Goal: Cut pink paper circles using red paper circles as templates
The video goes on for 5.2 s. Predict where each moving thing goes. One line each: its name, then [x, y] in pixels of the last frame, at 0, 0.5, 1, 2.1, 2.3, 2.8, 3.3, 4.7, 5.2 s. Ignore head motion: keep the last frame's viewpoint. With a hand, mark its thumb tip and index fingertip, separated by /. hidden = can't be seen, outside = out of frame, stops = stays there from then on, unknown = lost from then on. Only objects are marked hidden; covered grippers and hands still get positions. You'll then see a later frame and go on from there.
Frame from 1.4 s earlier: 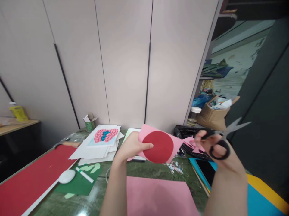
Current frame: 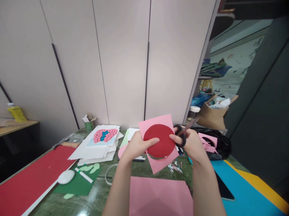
red paper circle: [159, 141] [141, 123] [139, 123] [143, 124] [143, 124] [143, 124] [142, 125] [146, 129] [146, 129]
small pink paper sheet: [158, 143] [141, 125] [140, 123] [142, 122] [142, 122] [141, 122] [141, 122] [144, 123] [143, 123]
black-handled scissors: [184, 132] [177, 146] [169, 145] [166, 138] [166, 138] [165, 138] [166, 139] [169, 139] [170, 141]
left hand: [159, 139]/[158, 131] [139, 124]/[135, 117] [136, 123]/[135, 117] [140, 125]/[135, 117] [141, 125]/[135, 117] [140, 125]/[135, 116] [140, 125]/[135, 116] [144, 128]/[142, 122] [144, 128]/[142, 122]
right hand: [169, 135]/[172, 134] [171, 149]/[170, 155] [165, 151]/[166, 159] [159, 142]/[165, 152] [161, 143]/[165, 152] [161, 144]/[165, 152] [162, 145]/[167, 152] [163, 145]/[171, 151] [167, 145]/[175, 152]

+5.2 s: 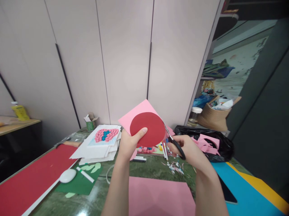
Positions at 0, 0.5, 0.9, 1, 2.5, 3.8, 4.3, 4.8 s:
red paper circle: [148, 130] [148, 130] [148, 132] [150, 133] [150, 136] [151, 142] stops
small pink paper sheet: [145, 124] [145, 124] [145, 126] [146, 127] [147, 130] [149, 135] stops
black-handled scissors: [173, 142] [174, 142] [173, 142] [173, 142] [175, 144] [176, 147] stops
left hand: [146, 128]/[144, 123] [146, 129]/[145, 124] [147, 130]/[146, 125] [148, 132]/[147, 125] [148, 133]/[147, 127] [150, 138]/[151, 132] [150, 140]/[150, 132] [150, 141]/[151, 135]
right hand: [169, 145]/[177, 153] [170, 147]/[180, 154] [166, 148]/[174, 152] [165, 148]/[169, 151] [171, 148]/[182, 155] [170, 150]/[180, 154] [173, 149]/[184, 155] [173, 150]/[187, 154]

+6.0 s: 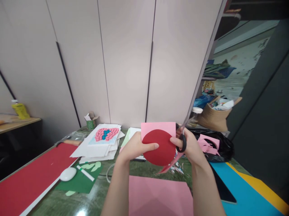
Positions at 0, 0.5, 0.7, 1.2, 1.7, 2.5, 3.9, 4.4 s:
red paper circle: [159, 148] [157, 133] [156, 130] [151, 128] [145, 125] [145, 126] stops
small pink paper sheet: [159, 141] [161, 128] [162, 124] [156, 122] [148, 119] [148, 120] [152, 120] [151, 120]
black-handled scissors: [182, 134] [183, 131] [184, 131] [185, 128] [174, 144] stops
left hand: [157, 144]/[160, 136] [156, 132]/[156, 133] [155, 128]/[155, 126] [151, 127]/[148, 124] [144, 124]/[142, 120] [144, 123]/[141, 119] [147, 125]/[144, 123] [147, 126]/[144, 123]
right hand: [170, 139]/[170, 130] [168, 131]/[170, 128] [169, 129]/[171, 129] [174, 128]/[173, 128] [166, 150]/[170, 156] [167, 151]/[173, 161] [168, 146]/[173, 154] [168, 146]/[176, 154]

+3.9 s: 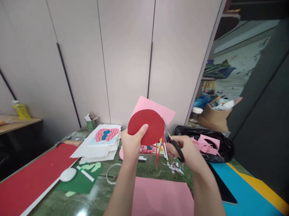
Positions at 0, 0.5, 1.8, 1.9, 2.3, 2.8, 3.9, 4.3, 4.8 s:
red paper circle: [146, 127] [146, 127] [145, 129] [145, 129] [145, 130] [145, 130] [147, 135] [146, 135] [146, 137]
small pink paper sheet: [151, 120] [150, 121] [149, 123] [150, 123] [150, 123] [149, 124] [152, 129] [152, 129] [151, 131]
left hand: [146, 125]/[143, 123] [146, 126]/[143, 123] [146, 127]/[144, 126] [146, 127]/[144, 127] [146, 128]/[144, 127] [146, 128]/[144, 127] [148, 132]/[146, 132] [147, 133]/[146, 134] [147, 134]/[145, 136]
right hand: [167, 147]/[172, 154] [167, 146]/[175, 155] [161, 144]/[169, 150] [162, 145]/[170, 151] [164, 145]/[172, 152] [164, 145]/[174, 153] [162, 148]/[169, 152] [166, 149]/[172, 154] [167, 148]/[177, 153]

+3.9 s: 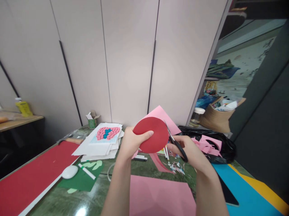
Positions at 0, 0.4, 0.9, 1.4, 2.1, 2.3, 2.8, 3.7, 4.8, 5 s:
red paper circle: [151, 134] [150, 135] [149, 137] [150, 139] [156, 142] [161, 149] [161, 132] [150, 128] stops
small pink paper sheet: [156, 128] [155, 129] [155, 131] [155, 133] [161, 138] [167, 147] [167, 133] [156, 127] [154, 125] [154, 125]
black-handled scissors: [174, 143] [173, 143] [175, 144] [177, 145] [200, 134] [195, 134] [196, 130] [215, 134] [174, 143] [173, 142]
left hand: [152, 132]/[150, 132] [151, 133]/[149, 133] [151, 134]/[148, 135] [152, 135]/[149, 135] [156, 139]/[154, 141] [162, 146]/[158, 149] [162, 132]/[160, 130] [150, 127]/[148, 124] [149, 126]/[146, 123] [149, 126]/[146, 123]
right hand: [166, 148]/[172, 152] [170, 149]/[176, 154] [170, 148]/[181, 154] [174, 150]/[185, 155] [189, 142]/[189, 135] [180, 141]/[185, 132] [177, 131]/[188, 126] [197, 137]/[192, 129] [167, 148]/[172, 155] [165, 147]/[172, 153]

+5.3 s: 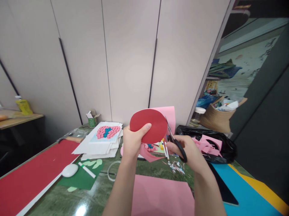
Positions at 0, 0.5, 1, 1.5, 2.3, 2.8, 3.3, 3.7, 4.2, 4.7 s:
red paper circle: [149, 126] [148, 126] [148, 126] [149, 127] [148, 128] [149, 128] [149, 129] [149, 130] [152, 133] [151, 133]
small pink paper sheet: [154, 124] [153, 124] [153, 124] [154, 125] [154, 126] [154, 127] [154, 128] [154, 128] [157, 131] [157, 132]
left hand: [149, 125]/[146, 122] [149, 125]/[146, 121] [149, 125]/[145, 122] [150, 126]/[147, 124] [150, 126]/[147, 123] [150, 127]/[147, 125] [150, 128]/[148, 126] [151, 128]/[148, 126] [155, 130]/[152, 128] [154, 131]/[151, 129]
right hand: [165, 146]/[173, 151] [165, 145]/[172, 151] [167, 145]/[173, 151] [163, 145]/[166, 148] [166, 146]/[169, 150] [167, 145]/[172, 152] [168, 146]/[180, 150] [167, 147]/[178, 152] [167, 145]/[175, 151] [171, 147]/[177, 151]

